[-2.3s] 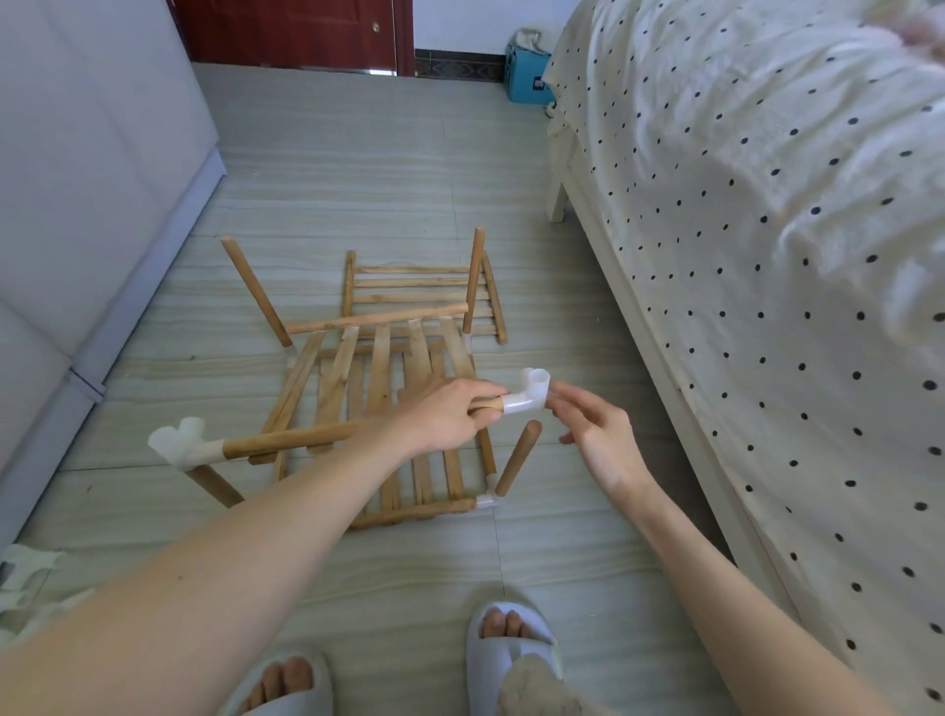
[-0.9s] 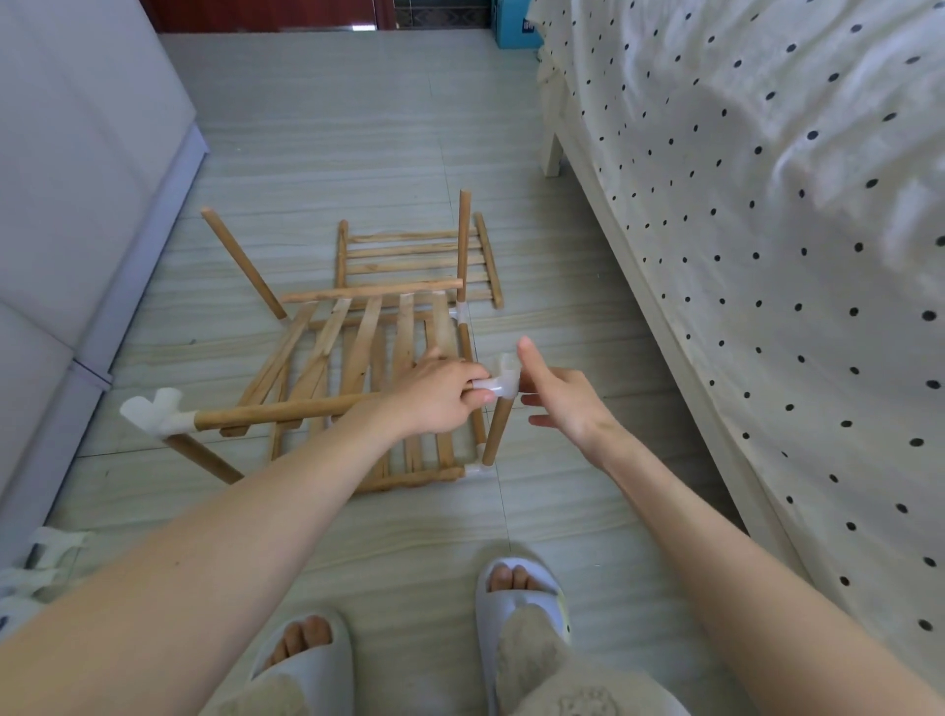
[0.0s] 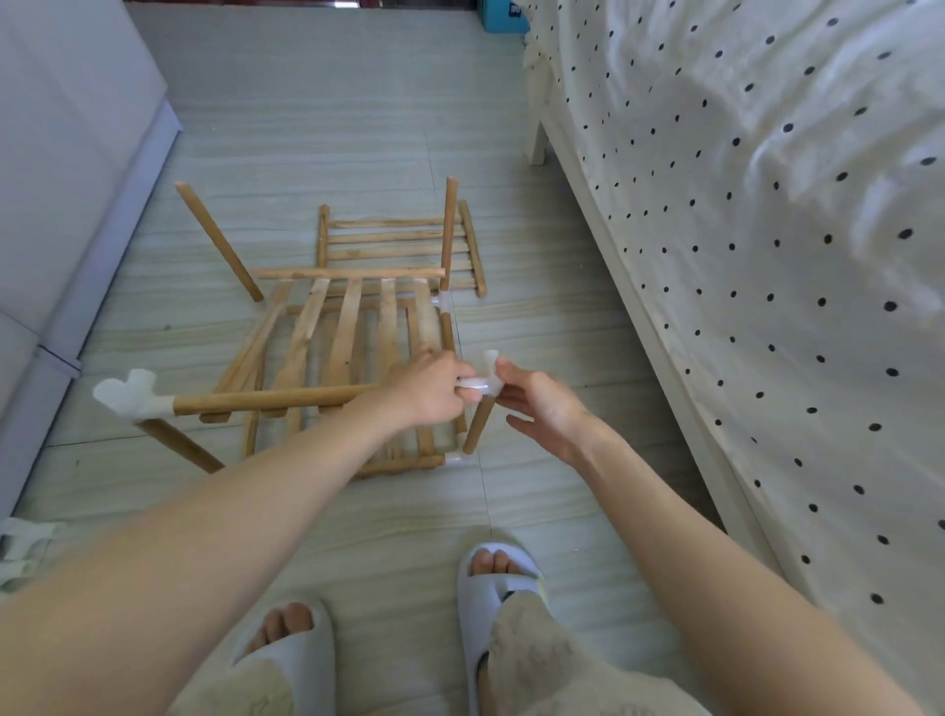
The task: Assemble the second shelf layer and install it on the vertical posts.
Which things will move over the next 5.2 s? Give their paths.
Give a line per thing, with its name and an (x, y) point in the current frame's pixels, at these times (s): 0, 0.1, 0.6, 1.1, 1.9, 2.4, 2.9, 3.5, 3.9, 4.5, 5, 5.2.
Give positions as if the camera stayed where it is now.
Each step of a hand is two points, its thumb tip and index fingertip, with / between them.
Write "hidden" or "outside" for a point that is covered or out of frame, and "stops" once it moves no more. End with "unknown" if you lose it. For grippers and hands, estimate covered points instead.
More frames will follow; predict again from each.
slatted wooden shelf panel: (343, 334) (336, 340) (353, 341) (366, 347) (354, 347) (360, 359) (363, 358) (368, 361) (363, 378) (365, 367) (370, 354) (384, 345)
white plastic corner connector: (486, 378) (474, 378) (462, 382) (481, 388) (477, 378) (482, 379) (486, 379) (490, 368) (486, 388) (484, 390) (497, 356) (514, 335)
white plastic corner connector: (133, 397) (125, 401) (149, 412) (171, 422) (152, 425) (147, 428) (141, 427) (149, 442) (129, 465) (135, 475) (175, 453) (222, 447)
left hand: (473, 390)/(463, 404) (459, 392)/(449, 399) (185, 331)/(209, 329) (155, 362)/(177, 387) (170, 372)/(166, 382) (171, 366)/(165, 369) (168, 355)/(200, 357) (190, 336)/(242, 353) (168, 346)/(221, 366) (162, 341)/(217, 372) (194, 335)/(239, 359) (221, 338)/(258, 352)
right hand: (492, 361)/(479, 378) (480, 358)/(470, 375) (449, 325)/(464, 344) (463, 336)/(455, 380) (442, 333)/(442, 371) (459, 332)/(459, 345) (458, 326)/(445, 353) (444, 310)/(426, 359) (432, 306)/(410, 356) (430, 303)/(409, 369) (444, 282)/(429, 331) (466, 283)/(463, 315)

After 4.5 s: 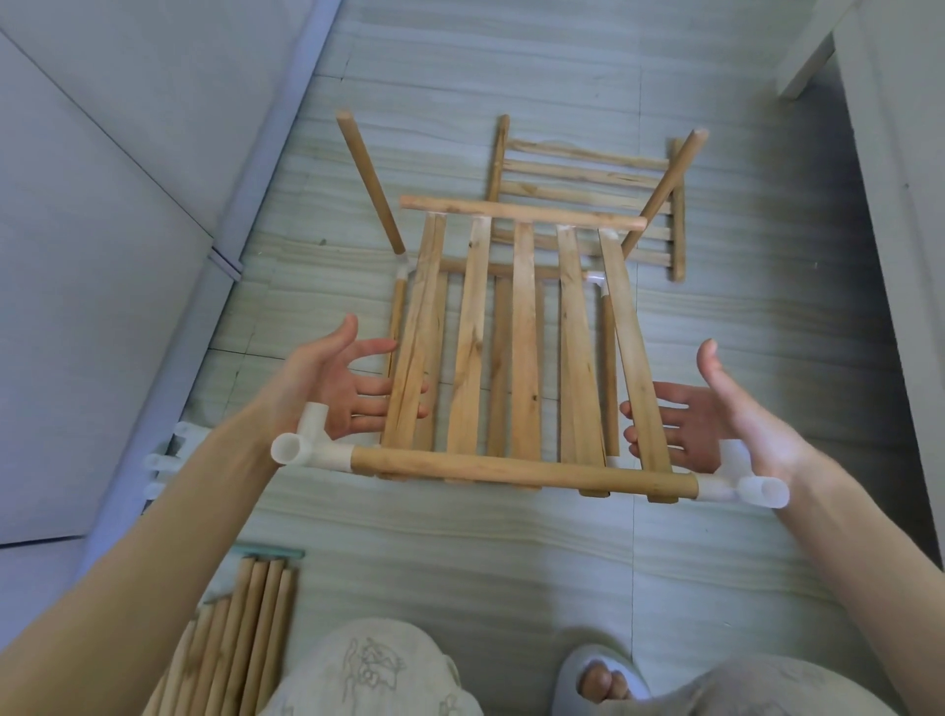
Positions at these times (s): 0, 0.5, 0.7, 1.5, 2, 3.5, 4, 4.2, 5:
slatted wooden shelf panel: (524, 343) (533, 328) (551, 322) (583, 334) (582, 326) (573, 350) (649, 410) (683, 409) (716, 434)
wooden rack base with four upright posts: (502, 369) (502, 369) (502, 369) (502, 369) (502, 369) (523, 376) (566, 438) (587, 449) (598, 444)
white plastic corner connector: (741, 483) (756, 431) (785, 407) (864, 461) hidden (836, 415) outside outside outside
white plastic corner connector: (309, 443) (347, 427) (390, 429) (455, 450) (528, 414) (473, 409) (677, 507) (773, 533) (790, 543)
round wooden rod: hidden hidden hidden hidden (229, 629) (241, 571) (285, 533) (361, 510) (582, 559)
left hand: (363, 320)/(402, 352) (401, 322)/(431, 344) (429, 332)/(456, 346) (272, 514)/(308, 496) (249, 630)/(258, 604) (263, 549)/(272, 511) (436, 531)/(456, 472) (532, 558)/(564, 493) (722, 624)/(753, 584)
right hand: (696, 343)/(619, 401) (714, 311)/(659, 360) (747, 320)/(716, 356) (303, 429)/(307, 421) (371, 562)/(371, 519) (415, 468)/(435, 495) (649, 606)/(641, 591) (763, 645)/(763, 628) (869, 626)/(834, 622)

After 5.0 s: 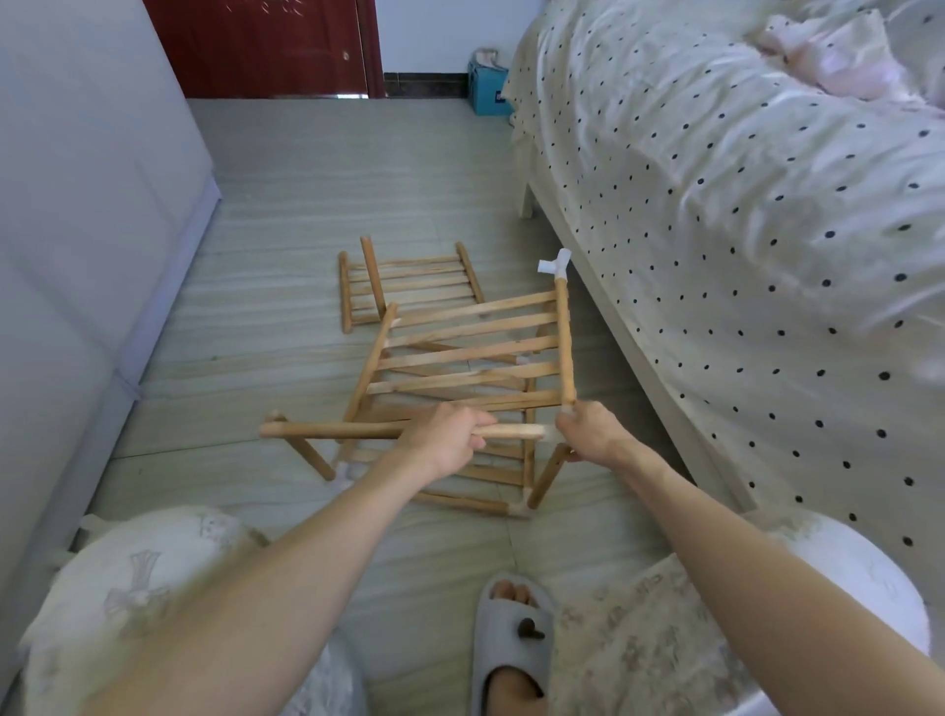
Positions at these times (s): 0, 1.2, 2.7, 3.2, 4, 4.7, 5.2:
slatted wooden shelf panel: (470, 354) (444, 381) stops
wooden rack base with four upright posts: (443, 421) (432, 443) stops
white plastic corner connector: (557, 264) (510, 268) stops
round wooden rod: (402, 430) (421, 466) (393, 461) (386, 463) (421, 469) stops
white plastic corner connector: (138, 564) (138, 564) (138, 564) (174, 577) (203, 488) (248, 446) (227, 463)
left hand: (483, 434)/(501, 416) (512, 457)/(514, 445) (116, 587)/(124, 541) (180, 589)/(176, 567) (208, 493)/(208, 471) (246, 441)/(250, 428) (240, 467)/(210, 463)
right hand: (561, 415)/(556, 428) (567, 409)/(553, 426) (208, 502)/(234, 517) (211, 501)/(238, 512) (317, 460)/(324, 461) (248, 430)/(247, 420) (257, 471)/(267, 468)

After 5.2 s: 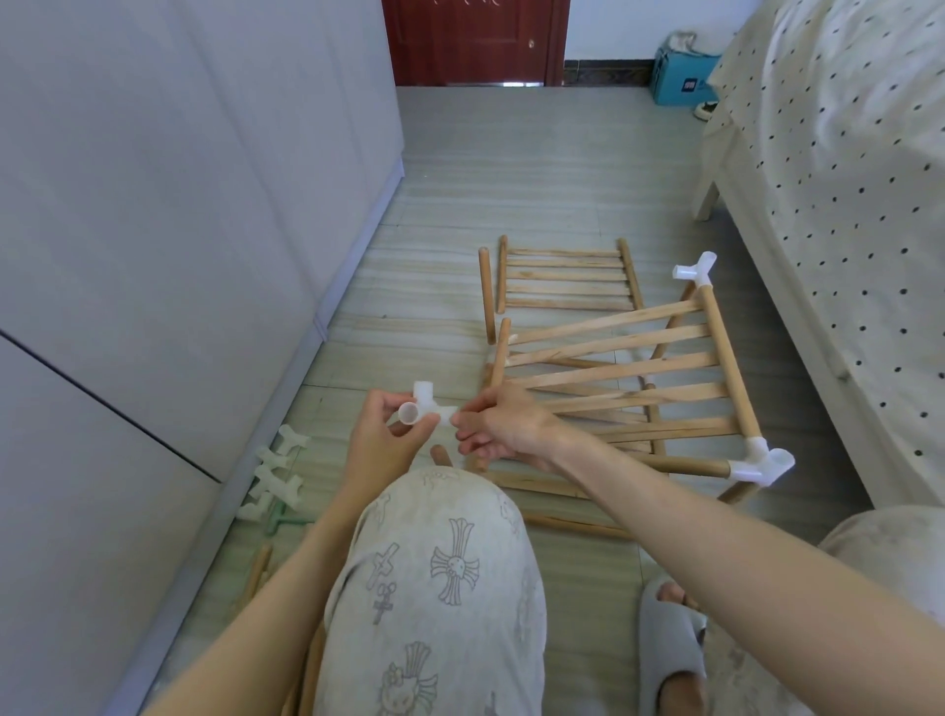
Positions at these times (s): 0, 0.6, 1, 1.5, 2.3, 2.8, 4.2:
slatted wooden shelf panel: (617, 369) (617, 369) (617, 369) (617, 369) (617, 369) (617, 369) (607, 343)
round wooden rod: (602, 455) (602, 458) (603, 455) (599, 455) (602, 450) (616, 421) (626, 430)
white plastic corner connector: (424, 407) (438, 430) (443, 438) (438, 439) (450, 426) (473, 412) (492, 431)
left hand: (433, 414)/(413, 404) (427, 438)/(429, 413) (438, 450)/(429, 434) (441, 447)/(426, 441) (453, 435)/(434, 427) (438, 365)/(470, 381) (503, 387)/(518, 411)
right hand: (449, 420)/(453, 420) (463, 428)/(455, 414) (471, 433)/(466, 440) (503, 443)/(509, 443) (505, 445)/(514, 439) (525, 429)/(544, 428) (536, 431)/(562, 432)

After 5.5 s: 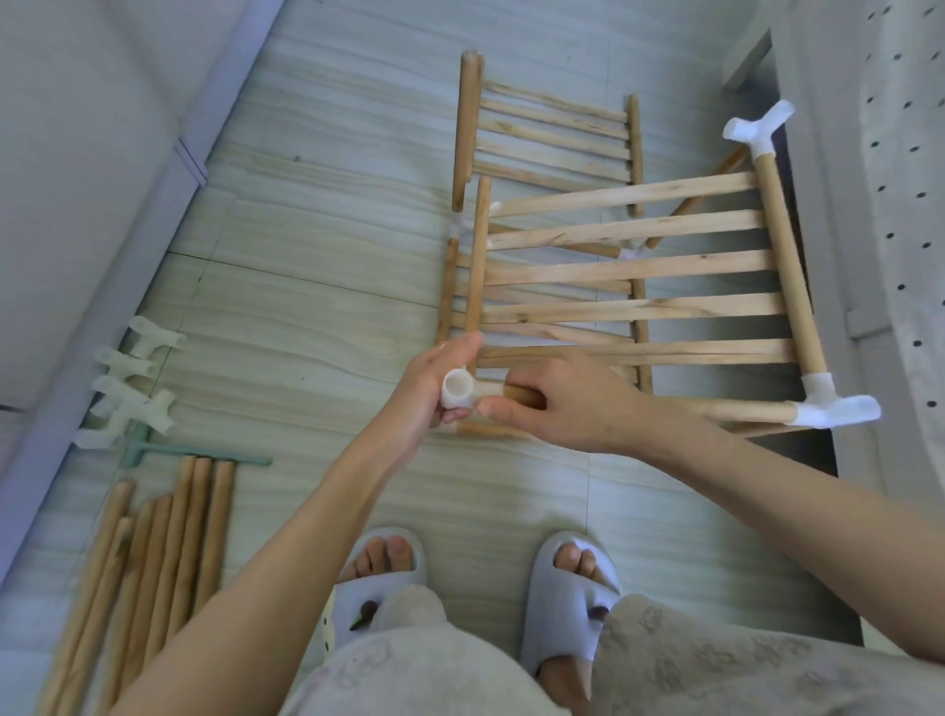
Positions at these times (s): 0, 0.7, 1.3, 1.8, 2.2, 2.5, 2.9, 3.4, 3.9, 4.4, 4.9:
slatted wooden shelf panel: (628, 269) (635, 263) (636, 264) (650, 268) (664, 293) (667, 286) (650, 256) (611, 234) (567, 242) (560, 240) (579, 217)
wooden rack base with four upright posts: (539, 332) (539, 332) (539, 332) (539, 331) (547, 331) (554, 336) (550, 341) (536, 318) (518, 326) stops
white plastic corner connector: (759, 130) (759, 130) (759, 130) (762, 121) (755, 112) (733, 87) (706, 65) (574, 26) (457, 39) (448, 38) (448, 38)
white plastic corner connector: (831, 406) (831, 406) (831, 406) (845, 396) (893, 386) (910, 332) (885, 294) (822, 159) (755, 107) (743, 106) (743, 106)
round wooden rod: (638, 403) (649, 398) (649, 399) (666, 408) (745, 445) (792, 423) (771, 385) (793, 295) (770, 249) stops
white plastic corner connector: (464, 388) (457, 399) (458, 395) (471, 396) (530, 449) (593, 452) (611, 456) (741, 423) (798, 385) stops
left hand: (480, 338)/(464, 372) (482, 306)/(495, 320) (476, 308)/(492, 320) (474, 348)/(483, 393) (540, 403)/(550, 448) (605, 431)/(613, 467) (457, 242)/(440, 176) (394, 255)/(393, 245) (387, 374)/(387, 368) (401, 382)/(390, 371) (410, 381)/(407, 331)
right hand: (474, 406)/(535, 416) (538, 409)/(564, 410) (528, 404)/(560, 409) (547, 409)/(545, 397) (624, 463)/(594, 432) (696, 455)/(702, 389) (750, 379)/(829, 353) (780, 303)/(820, 249) (609, 328)/(607, 304) (504, 386)/(501, 367) (523, 372)/(511, 351)

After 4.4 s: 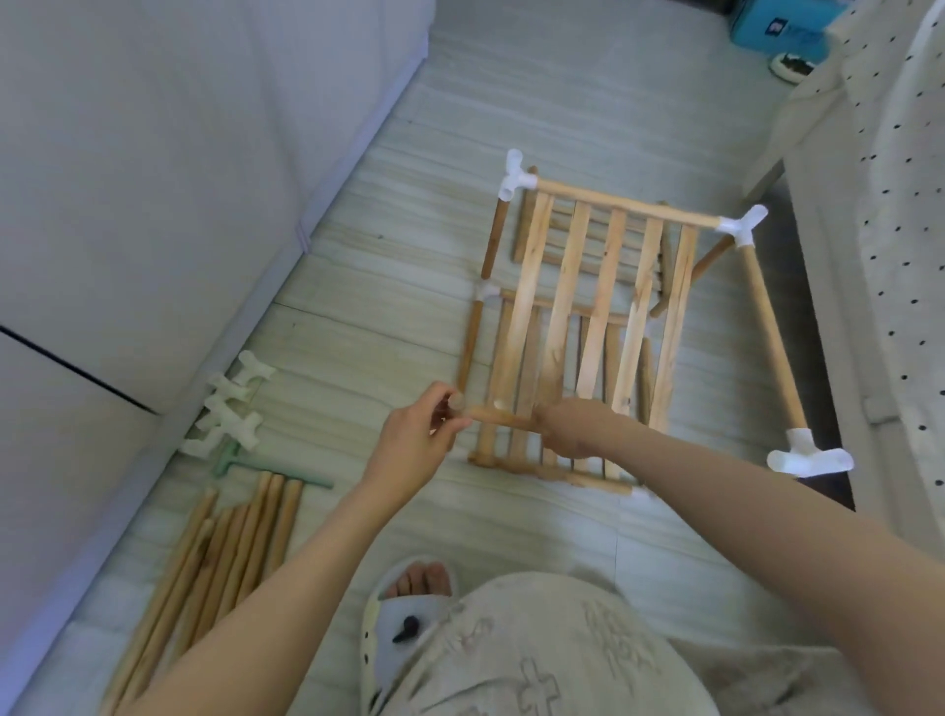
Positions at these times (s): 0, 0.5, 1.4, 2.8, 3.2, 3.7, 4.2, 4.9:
slatted wooden shelf panel: (598, 317) (616, 300) (622, 316) (625, 318) (625, 317) (633, 328) (639, 331) (641, 321)
white plastic corner connector: (515, 176) (515, 176) (515, 176) (515, 176) (515, 176) (544, 194) (562, 210) (575, 195)
white plastic corner connector: (808, 456) (808, 456) (808, 456) (808, 456) (808, 456) (808, 456) (796, 460) (786, 458)
left hand: (466, 418)/(458, 409) (474, 418)/(475, 378) (510, 423)/(508, 412) (508, 419)/(505, 417) (530, 441)/(546, 381) (545, 432)/(613, 405) (629, 484)/(677, 435) (644, 431)/(736, 422)
right hand: (545, 435)/(542, 419) (563, 423)/(553, 405) (585, 441)/(542, 403) (611, 424)/(592, 365) (609, 428)/(588, 373) (746, 420)/(750, 390) (815, 433)/(809, 429) (805, 432)/(797, 414)

